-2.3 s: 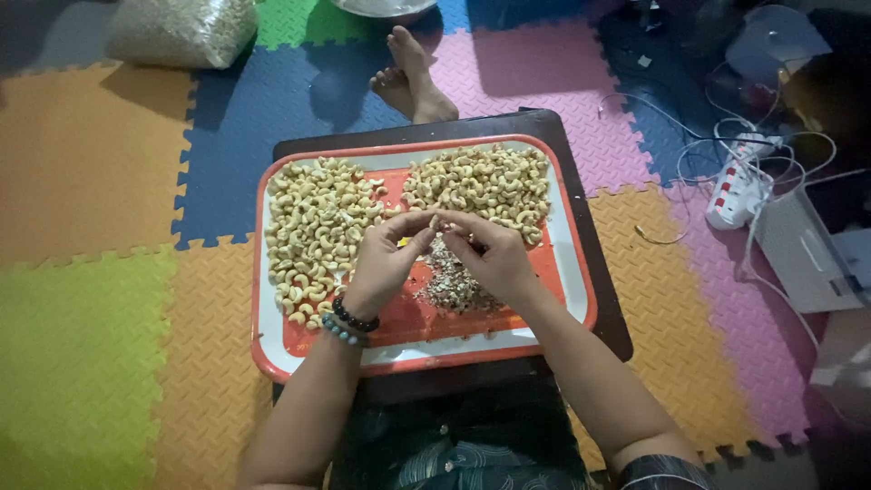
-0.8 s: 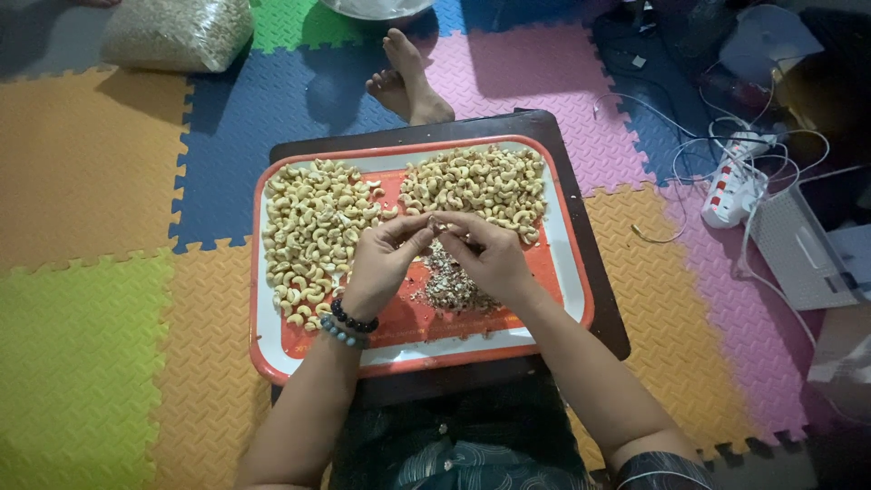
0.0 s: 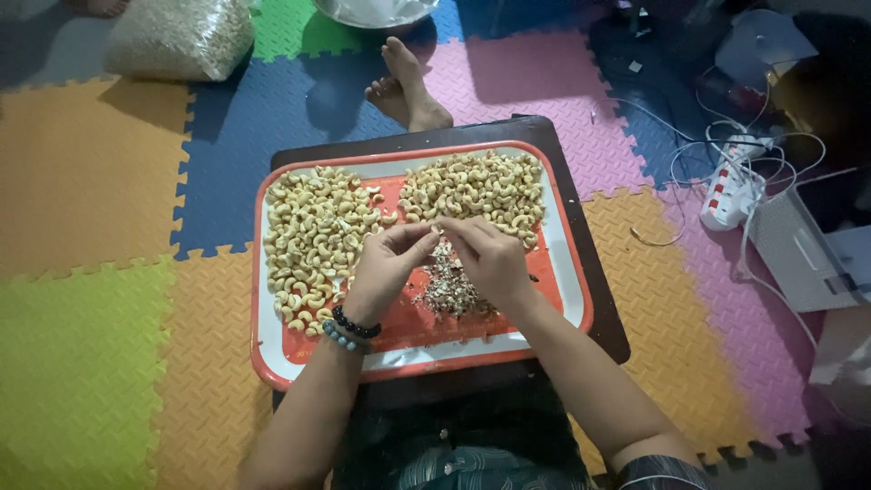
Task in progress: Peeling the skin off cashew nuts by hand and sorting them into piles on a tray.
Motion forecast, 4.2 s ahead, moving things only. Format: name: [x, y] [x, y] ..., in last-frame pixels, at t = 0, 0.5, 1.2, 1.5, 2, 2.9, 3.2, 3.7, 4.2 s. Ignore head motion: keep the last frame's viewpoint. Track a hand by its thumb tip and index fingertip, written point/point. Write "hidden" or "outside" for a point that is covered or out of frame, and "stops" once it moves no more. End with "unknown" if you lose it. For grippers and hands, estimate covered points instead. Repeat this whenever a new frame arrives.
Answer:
left hand: [436, 235]/[434, 226] [437, 236]/[435, 229] [431, 232]/[436, 224] [425, 226]/[431, 216] [422, 228]/[426, 214] stops

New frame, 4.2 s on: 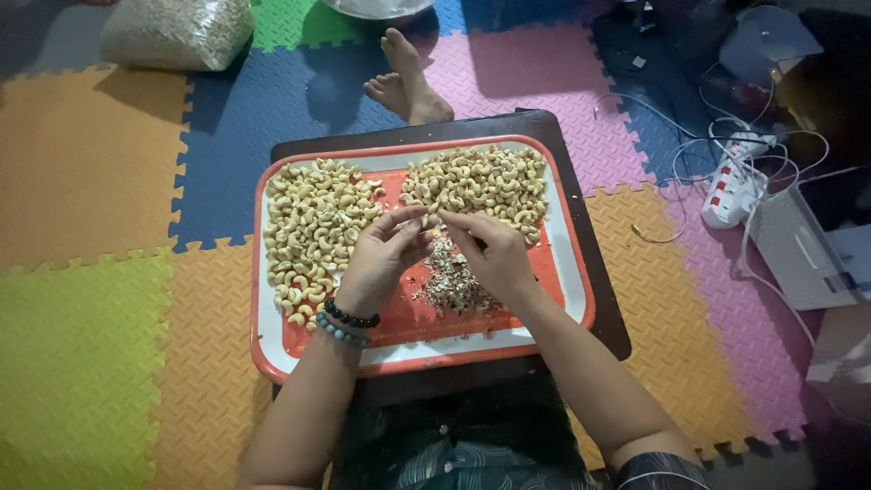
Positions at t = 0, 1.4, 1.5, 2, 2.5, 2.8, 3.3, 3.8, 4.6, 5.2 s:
small dark peeling knife: [479, 244] [480, 240] [478, 242] [478, 245] [492, 233] [492, 230] [479, 240] stops
cashew nut: [426, 219] [437, 220] [436, 220] [433, 223] [363, 224] hidden hidden hidden hidden hidden
left hand: [417, 220]/[422, 208] [428, 222]/[431, 216] [427, 222]/[430, 216] [432, 225]/[435, 224] [393, 209]/[381, 200] [443, 240]/[445, 230] [421, 217]/[425, 209] [429, 222]/[427, 214] [436, 225]/[430, 223] [430, 218]/[424, 212]
right hand: [449, 225]/[439, 214] [447, 226]/[441, 207] [443, 233]/[439, 212] [445, 227]/[438, 220] [461, 211]/[453, 202] [464, 210]/[456, 199] [449, 224]/[441, 209] [445, 232]/[439, 212] [447, 225]/[437, 215] [445, 227]/[439, 208]

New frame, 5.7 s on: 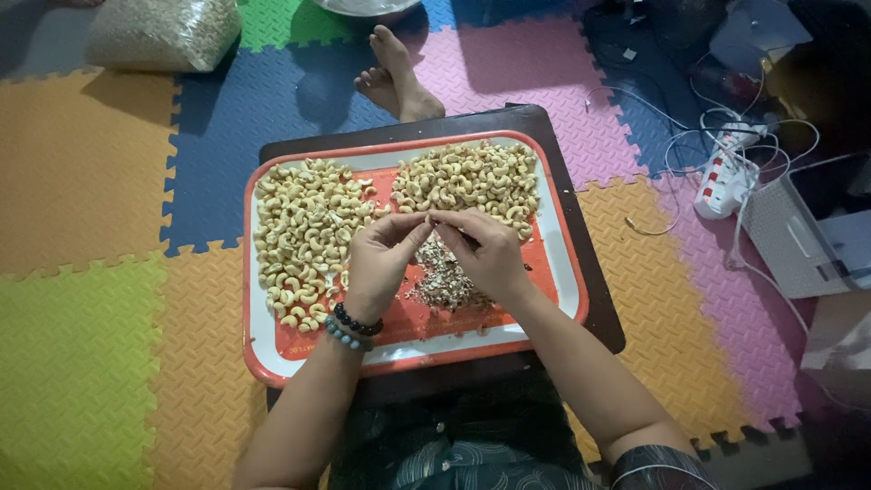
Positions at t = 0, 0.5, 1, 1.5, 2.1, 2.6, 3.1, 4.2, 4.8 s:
small dark peeling knife: [471, 240] [485, 228] [483, 225] [468, 241] [470, 240] [480, 245] [471, 238] [475, 244] [467, 245]
left hand: [432, 225]/[426, 217] [361, 205]/[349, 179] [405, 218]/[407, 210] [431, 227]/[419, 210] [428, 225]/[420, 210] [435, 231]/[426, 221] [431, 229]/[426, 208] [432, 229]/[427, 217] [407, 212]/[417, 210]
right hand: [439, 225]/[432, 214] [457, 208]/[445, 196] [461, 206]/[451, 187] [436, 229]/[430, 212] [436, 229]/[431, 209] [445, 220]/[433, 212] [438, 225]/[431, 209] [442, 228]/[430, 217] [437, 230]/[425, 222]

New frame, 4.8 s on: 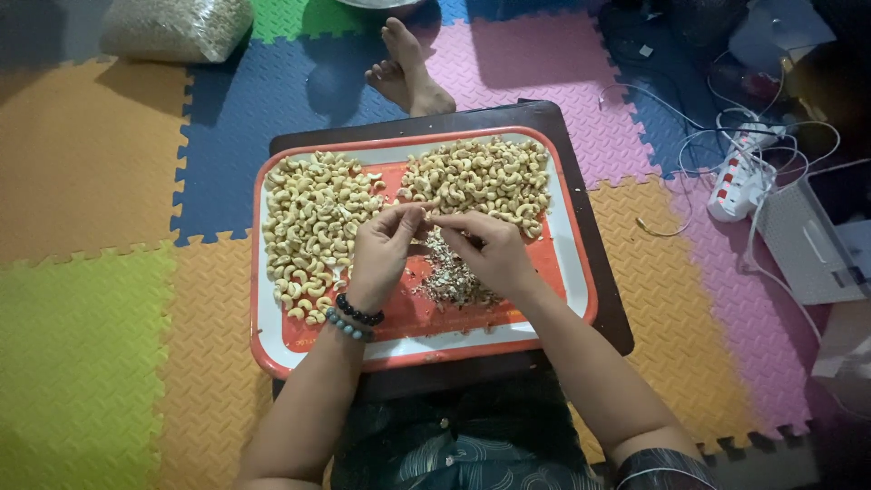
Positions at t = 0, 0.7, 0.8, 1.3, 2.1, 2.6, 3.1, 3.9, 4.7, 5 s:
left hand: [415, 206]/[425, 204] [421, 212]/[429, 214] [416, 210]/[429, 212] [420, 214]/[432, 221] [423, 213]/[432, 217] [422, 214]/[427, 200] [437, 223]/[432, 214] [439, 226]/[426, 218] stops

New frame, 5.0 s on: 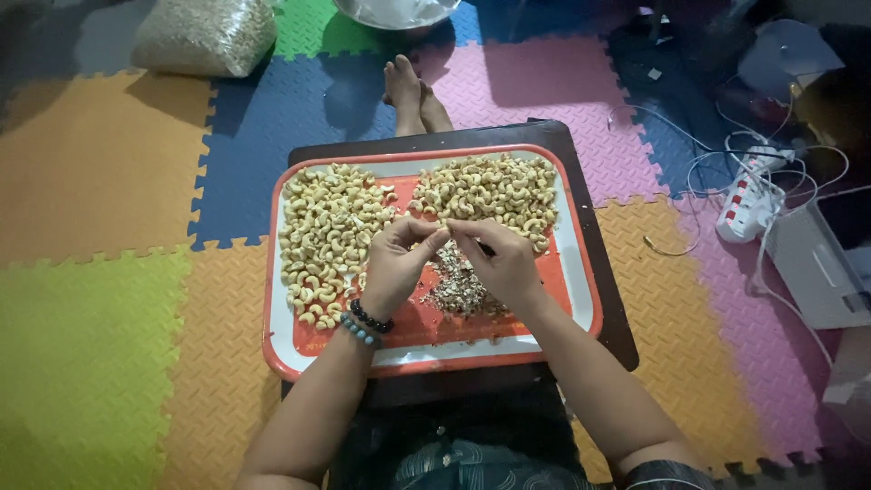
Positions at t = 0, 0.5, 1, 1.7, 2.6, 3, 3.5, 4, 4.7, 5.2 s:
left hand: [447, 232]/[438, 231] [384, 221]/[373, 205] [413, 212]/[407, 207] [446, 223]/[450, 214] [449, 231]/[442, 223] [445, 226]/[436, 218] [451, 235]/[445, 218] [451, 236]/[442, 223] [452, 231]/[445, 221] [449, 230]/[438, 220]
right hand: [457, 229]/[449, 218] [450, 242]/[437, 231] [453, 236]/[444, 224] [459, 231]/[450, 212] [463, 229]/[451, 221] [458, 235]/[451, 213] [456, 232]/[447, 218] [458, 234]/[448, 210] [457, 230]/[448, 216] [456, 237]/[450, 217]

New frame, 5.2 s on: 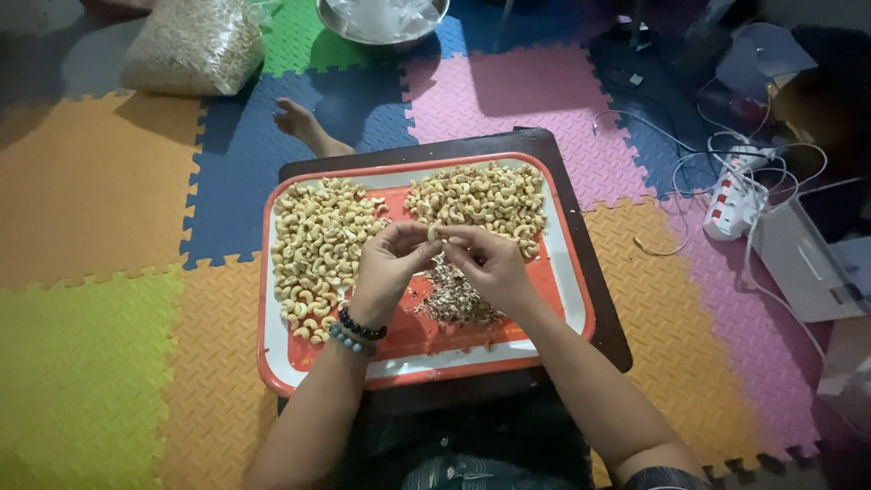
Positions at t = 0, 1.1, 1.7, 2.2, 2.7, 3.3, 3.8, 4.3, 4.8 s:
left hand: [440, 240]/[429, 231] [431, 236]/[429, 225] [430, 241]/[430, 234] [431, 244]/[434, 228] [358, 211]/[345, 181] [392, 217]/[403, 219] [427, 236]/[429, 220] [434, 236]/[435, 223] [439, 237]/[438, 226]

